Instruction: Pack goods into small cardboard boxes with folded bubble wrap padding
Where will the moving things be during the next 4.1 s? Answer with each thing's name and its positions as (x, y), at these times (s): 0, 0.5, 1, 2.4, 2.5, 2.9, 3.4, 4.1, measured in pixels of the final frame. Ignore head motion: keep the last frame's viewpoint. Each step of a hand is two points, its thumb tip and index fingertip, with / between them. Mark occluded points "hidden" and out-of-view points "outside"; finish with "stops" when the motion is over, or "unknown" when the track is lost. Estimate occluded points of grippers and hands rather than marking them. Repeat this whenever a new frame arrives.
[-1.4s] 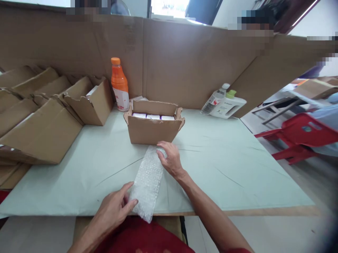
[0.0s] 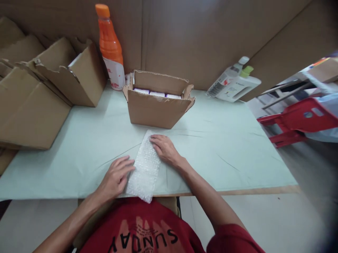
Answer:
clear bubble wrap strip: (146, 167) (149, 163) (149, 159) (151, 159) (151, 159) (151, 160) (148, 173) (154, 164)
left hand: (124, 173)/(136, 168) (125, 194)/(140, 184) (136, 184)/(142, 179) (140, 165)/(141, 156) (140, 165)/(140, 157) (139, 167)/(130, 153) (140, 170)/(135, 150) (138, 160)/(140, 160)
right hand: (156, 144)/(150, 140) (162, 195)/(155, 177) (160, 178)/(155, 177) (151, 177)/(149, 169) (151, 176)/(148, 168) (152, 166)/(149, 160) (153, 167)/(152, 164) (174, 158)/(173, 160)

